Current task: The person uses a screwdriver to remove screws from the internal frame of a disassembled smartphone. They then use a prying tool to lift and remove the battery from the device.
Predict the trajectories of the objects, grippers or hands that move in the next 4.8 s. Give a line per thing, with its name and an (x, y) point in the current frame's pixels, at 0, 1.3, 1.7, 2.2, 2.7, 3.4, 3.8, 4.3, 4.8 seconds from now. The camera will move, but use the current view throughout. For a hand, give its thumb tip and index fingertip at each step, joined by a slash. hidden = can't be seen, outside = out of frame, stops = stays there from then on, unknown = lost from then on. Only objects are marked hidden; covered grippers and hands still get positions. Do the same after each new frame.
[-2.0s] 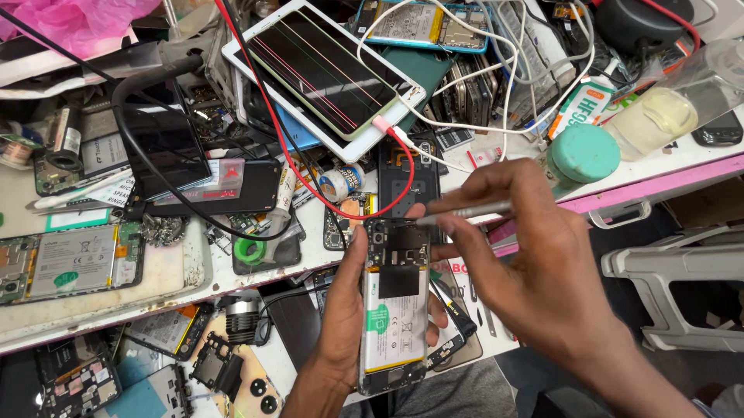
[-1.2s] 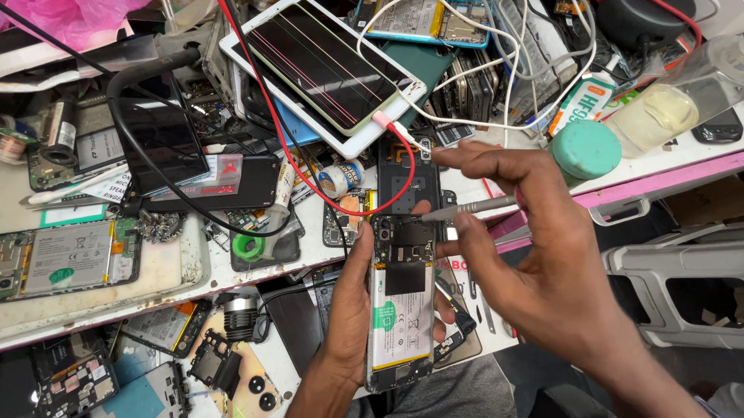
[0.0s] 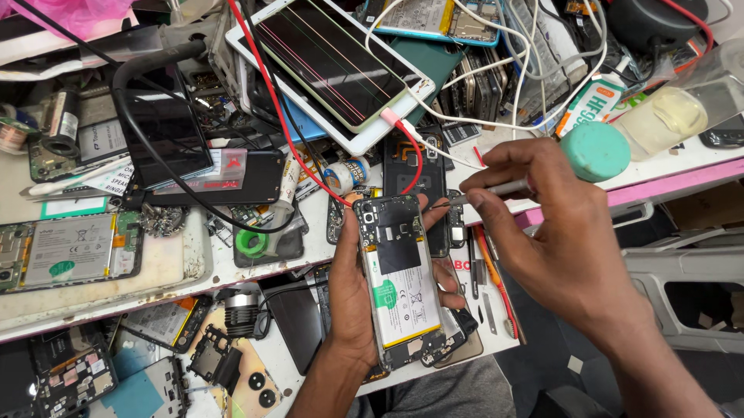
opened smartphone with white battery: (399, 282) (403, 286) (403, 286) (417, 293) (420, 294) (424, 300) (429, 305) stops
silver screwdriver with red cap: (488, 192) (493, 192) (511, 185) (493, 212) (493, 213) (495, 231) (493, 221) (491, 214) (493, 202)
black motherboard cover plate: (393, 224) (398, 228) (399, 229) (421, 239) (424, 239) (428, 246) (433, 248) stops
left hand: (340, 210)/(428, 196) (345, 214)/(427, 199) (347, 216)/(431, 203) (370, 222)/(445, 201) (376, 224)/(444, 199) (383, 229)/(448, 212) (386, 237)/(443, 216) (382, 228)/(465, 257) (386, 226)/(449, 208)
right hand: (478, 198)/(495, 161) (481, 197)/(497, 162) (493, 190)/(518, 153) (476, 211)/(513, 185) (478, 211)/(515, 186) (466, 235)/(490, 221) (468, 227)/(497, 213) (466, 229)/(488, 205) (475, 215)/(495, 169)

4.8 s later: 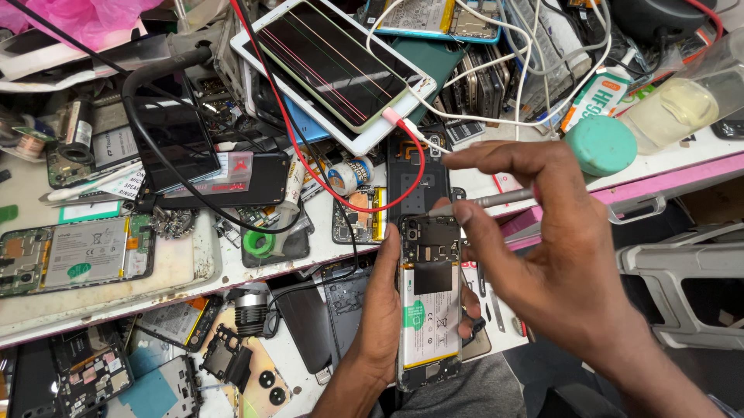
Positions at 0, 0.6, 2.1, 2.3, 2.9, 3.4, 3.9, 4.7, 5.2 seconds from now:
opened smartphone with white battery: (430, 302) (429, 298) (409, 295) (416, 287) (423, 293) (427, 294) stops
silver screwdriver with red cap: (486, 202) (489, 199) (495, 185) (482, 195) (481, 219) stops
black motherboard cover plate: (434, 245) (431, 240) (397, 236) (404, 229) (420, 235) (424, 237) (420, 244) (427, 242) (426, 241)
left hand: (383, 226)/(449, 206) (382, 223)/(472, 243) (343, 228)/(449, 218) (348, 219)/(436, 196) (365, 227)/(437, 201) (375, 225)/(440, 193) (373, 232)/(429, 202) (378, 229)/(436, 200) (377, 228)/(432, 197)
right hand: (469, 215)/(488, 169) (464, 205)/(493, 163) (485, 187)/(508, 150) (471, 196)/(485, 158) (466, 221)/(489, 187) (456, 224)/(491, 198) (451, 259)/(463, 247) (457, 224)/(496, 208) (460, 237)/(495, 210)

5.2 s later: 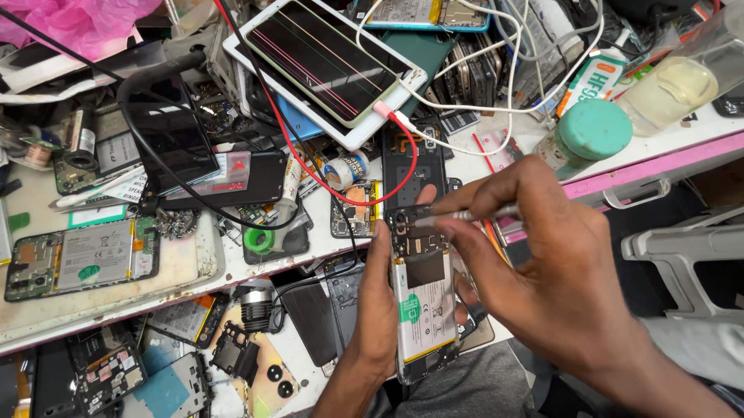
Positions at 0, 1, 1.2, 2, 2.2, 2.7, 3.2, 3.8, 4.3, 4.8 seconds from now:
opened smartphone with white battery: (422, 295) (426, 294) (425, 293) (411, 283) (409, 282) (408, 298) (409, 313) (408, 320) (402, 316) (385, 316)
silver screwdriver with red cap: (465, 215) (465, 209) (468, 205) (481, 186) (485, 184) (552, 167) (542, 188) (517, 188) (521, 198) (496, 216)
black motherboard cover plate: (420, 238) (422, 238) (422, 236) (401, 226) (399, 224) (403, 240) (404, 254) (404, 262) (394, 257) (365, 255)
left hand: (370, 226)/(425, 194) (373, 224)/(431, 196) (373, 224)/(431, 196) (345, 218)/(433, 191) (344, 217)/(433, 191) (346, 226)/(446, 205) (341, 238)/(447, 211) (340, 239)/(458, 218) (327, 247)/(437, 215) (297, 262)/(396, 210)
right hand: (448, 231)/(481, 204) (449, 233)/(464, 183) (445, 209)/(475, 174) (470, 187)/(488, 153) (477, 182)/(498, 151) (539, 146)/(574, 120) (533, 163)/(567, 129) (528, 153)/(523, 138) (516, 176)/(534, 145) (497, 193)/(524, 177)

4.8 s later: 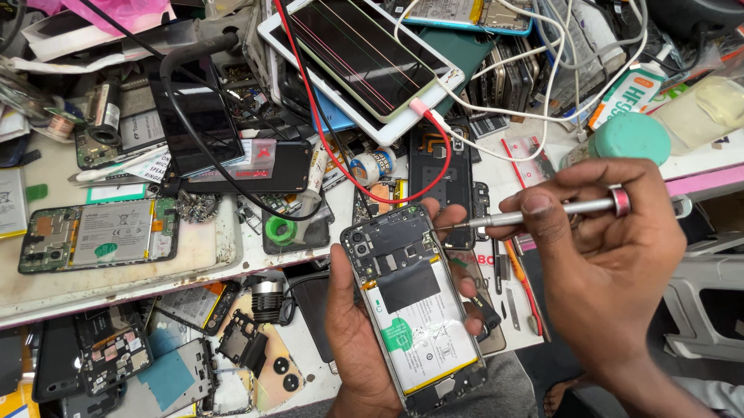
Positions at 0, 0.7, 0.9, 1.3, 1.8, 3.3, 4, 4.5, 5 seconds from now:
opened smartphone with white battery: (413, 309) (411, 305) (411, 308) (411, 312) (405, 312) (428, 324) (422, 325) (418, 332) (391, 332)
silver screwdriver with red cap: (535, 216) (517, 222) (506, 228) (479, 227) (512, 221) (522, 320) (534, 313) (519, 331) (600, 235)
black motherboard cover plate: (395, 246) (390, 246) (387, 251) (387, 256) (386, 257) (409, 276) (411, 278) (400, 312) (485, 200)
left hand: (327, 248)/(429, 203) (324, 254)/(392, 193) (318, 258)/(389, 198) (320, 249)/(393, 207) (321, 245)/(393, 202) (362, 258)/(421, 218) (353, 262)/(415, 221) (351, 264)/(415, 229) (321, 271)/(386, 236)
right hand: (539, 193)/(567, 179) (529, 203)/(550, 201) (520, 212)/(541, 211) (494, 209)/(498, 212) (531, 185)/(532, 187) (453, 261)/(449, 263) (460, 250)/(455, 264) (447, 306)/(462, 316) (538, 189)/(536, 200)

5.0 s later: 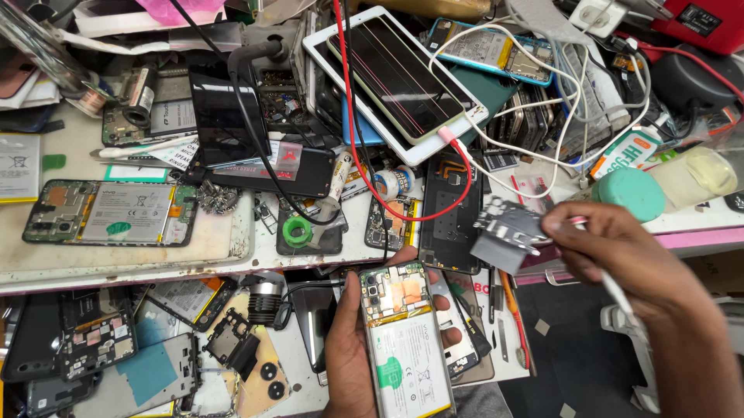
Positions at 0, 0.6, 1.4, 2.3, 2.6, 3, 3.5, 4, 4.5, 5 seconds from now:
opened smartphone with white battery: (406, 346) (412, 355) (401, 361) (385, 406) (360, 405) outside outside outside outside outside
silver screwdriver with red cap: (607, 279) (527, 271) (573, 342) outside outside (481, 409) outside outside outside (537, 316)
black motherboard cover plate: (509, 230) (445, 215) stops
left hand: (344, 276)/(409, 252) (352, 285)/(419, 260) (328, 277)/(401, 249) (296, 315)/(395, 276) (298, 343)/(389, 327) (289, 365)/(373, 353) (309, 360)/(383, 356) (318, 380)/(395, 376) (351, 383)/(406, 388) (349, 375)/(375, 360)
right hand: (552, 228)/(549, 238) (488, 212)/(479, 221) (507, 283)/(501, 292) outside/(442, 403) outside/(422, 410) (447, 375)/(438, 338) outside/(416, 393) outside/(414, 396) (414, 414)/(425, 386) (522, 309)/(524, 275)

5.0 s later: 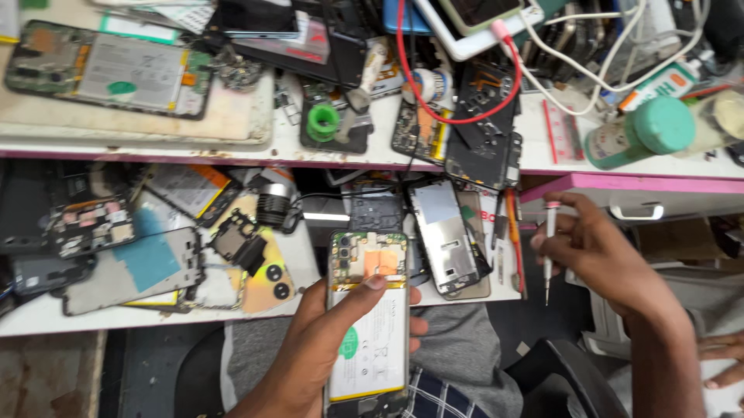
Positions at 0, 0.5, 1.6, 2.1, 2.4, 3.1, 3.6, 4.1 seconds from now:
opened smartphone with white battery: (369, 325) (378, 329) (377, 331) (374, 331) (373, 333) (383, 338) (377, 323) (385, 312)
silver screwdriver with red cap: (549, 250) (507, 238) (496, 238) (496, 238) (496, 238) (496, 238) hidden hidden
left hand: (374, 279)/(394, 271) (388, 277)/(407, 281) (384, 288)/(397, 290) (382, 291)/(397, 292) (383, 287)/(396, 292) (397, 295)/(410, 284) (395, 292)/(398, 273) (404, 284)/(406, 275)
right hand: (537, 240)/(543, 210) (499, 245)/(516, 252) (512, 240)/(514, 212) (512, 240)/(513, 213) (513, 239)/(523, 214) (528, 222)/(533, 226) (533, 223)/(534, 215) (521, 221)/(514, 194)

